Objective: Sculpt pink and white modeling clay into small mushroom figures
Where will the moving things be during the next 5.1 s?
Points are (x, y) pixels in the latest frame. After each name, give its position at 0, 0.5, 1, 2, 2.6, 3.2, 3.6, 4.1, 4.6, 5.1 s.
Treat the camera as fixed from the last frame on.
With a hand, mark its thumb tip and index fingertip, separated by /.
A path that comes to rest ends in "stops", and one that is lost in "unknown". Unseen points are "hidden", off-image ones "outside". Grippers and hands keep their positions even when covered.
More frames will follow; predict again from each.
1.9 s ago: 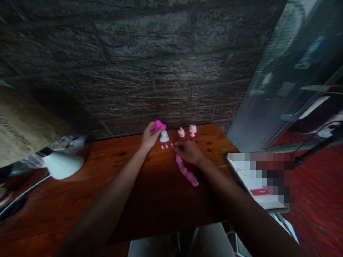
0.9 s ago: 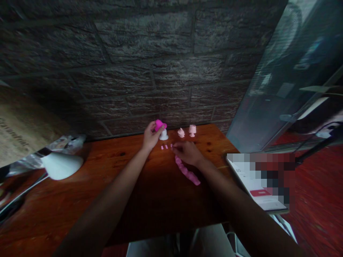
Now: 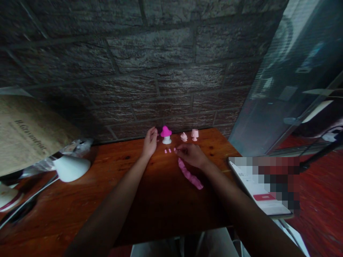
long pink clay strip: (189, 176) (165, 178) (149, 172) (161, 161) (164, 159) (164, 160) (163, 162) (164, 158) (165, 161) (164, 163)
left hand: (157, 129)/(156, 128) (167, 157)/(172, 160) (164, 161)/(165, 167) (165, 162)/(167, 158) (165, 165)/(169, 158) (165, 163)/(168, 163) (166, 163)/(168, 163) (165, 162)/(168, 159) (166, 166)/(170, 161) (166, 166)/(167, 164)
right hand: (175, 152)/(175, 153) (166, 156)/(165, 155) (164, 163)/(164, 161) (165, 163)/(164, 164) (167, 163)/(163, 161) (166, 162)/(162, 157) (165, 159)/(165, 162) (165, 162)/(163, 162) (165, 167)/(165, 164) (165, 162)/(170, 168)

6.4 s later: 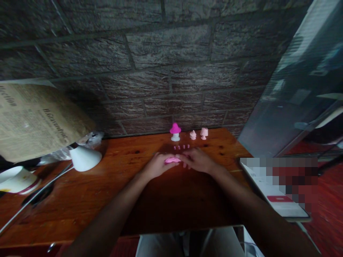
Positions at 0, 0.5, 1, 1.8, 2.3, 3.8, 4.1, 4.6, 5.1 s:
long pink clay strip: (173, 160) (176, 156) (171, 149) (175, 152) (177, 154) (174, 149) (172, 148) (172, 147) (174, 145)
left hand: (177, 163)/(178, 160) (177, 161)/(178, 159) (172, 154)/(170, 146) (174, 158)/(175, 150) (177, 159)/(180, 153) (169, 150)/(172, 144) (168, 147)/(169, 141) stops
right hand: (177, 156)/(181, 165) (176, 159)/(176, 160) (181, 143)/(185, 157) (177, 156)/(174, 152) (176, 156)/(173, 155) (177, 151)/(172, 146) (174, 157)/(172, 156) (175, 153)/(176, 160) (177, 151)/(173, 151)

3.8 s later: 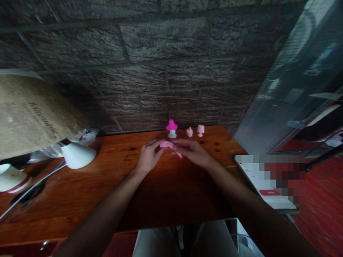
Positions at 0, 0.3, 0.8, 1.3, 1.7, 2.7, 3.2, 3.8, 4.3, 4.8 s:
long pink clay strip: (170, 146) (167, 145) (168, 144) (170, 142) (171, 142) (170, 137) (169, 138) (172, 133) stops
right hand: (172, 148)/(168, 143) (169, 154)/(167, 153) (170, 150)/(171, 157) (172, 148)/(168, 148) (174, 143)/(173, 148) (173, 147)/(170, 146) (174, 148)/(169, 148) (178, 141)/(175, 142) stops

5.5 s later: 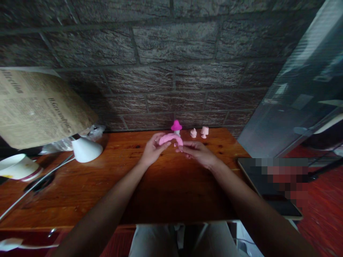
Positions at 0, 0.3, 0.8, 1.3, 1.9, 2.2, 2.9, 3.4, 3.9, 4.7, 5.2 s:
long pink clay strip: (172, 137) (172, 139) (172, 141) (172, 138) (170, 142) (169, 144) (169, 148) (171, 152) (170, 150) (171, 151) (169, 148)
left hand: (171, 144)/(168, 135) (171, 146)/(171, 140) (170, 143)/(173, 139) (170, 144)/(171, 148) (173, 146)/(173, 143) (171, 147)/(172, 143) (166, 148)/(165, 152) (167, 150)/(168, 152) (169, 151)/(172, 144) (168, 152)/(169, 154) (168, 148)/(168, 152)
right hand: (179, 149)/(175, 147) (177, 150)/(174, 149) (178, 148)/(174, 147) (178, 146)/(175, 145) (177, 151)/(174, 150) (174, 153)/(172, 153) (171, 159)/(172, 164) (172, 154)/(174, 164) (172, 154)/(172, 161) (172, 155)/(171, 162) (174, 154)/(169, 158)

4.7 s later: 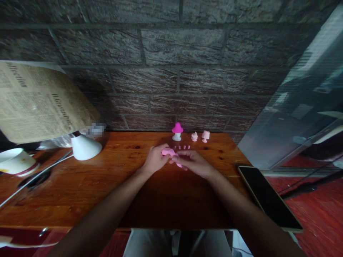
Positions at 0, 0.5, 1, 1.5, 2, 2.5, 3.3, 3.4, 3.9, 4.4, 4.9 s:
left hand: (168, 154)/(169, 155) (169, 149)/(168, 154) (173, 149)/(166, 156) (174, 150)/(168, 157) (175, 151)/(169, 157) (173, 150)/(173, 158) (175, 153)/(171, 156) (175, 154)/(173, 153) (174, 151)/(175, 145) (176, 151)/(177, 147) (173, 150)/(174, 141)
right hand: (172, 158)/(171, 164) (174, 157)/(169, 160) (175, 160)/(171, 163) (174, 165)/(174, 171) (175, 166)/(176, 175) (173, 168)/(179, 155) (171, 166)/(170, 160) (172, 164)/(172, 160) (174, 159)/(172, 154) (178, 151)/(175, 147) (177, 152)/(173, 143)

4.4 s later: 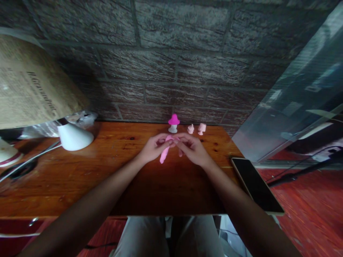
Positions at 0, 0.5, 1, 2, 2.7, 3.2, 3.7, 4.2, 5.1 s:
long pink clay strip: (167, 148) (167, 144) (162, 152) (165, 156) (164, 156) stops
left hand: (172, 143)/(174, 139) (170, 141)/(170, 133) (171, 140)/(173, 137) (170, 139)/(173, 145) (171, 139)/(175, 144) (172, 141)/(174, 145) stops

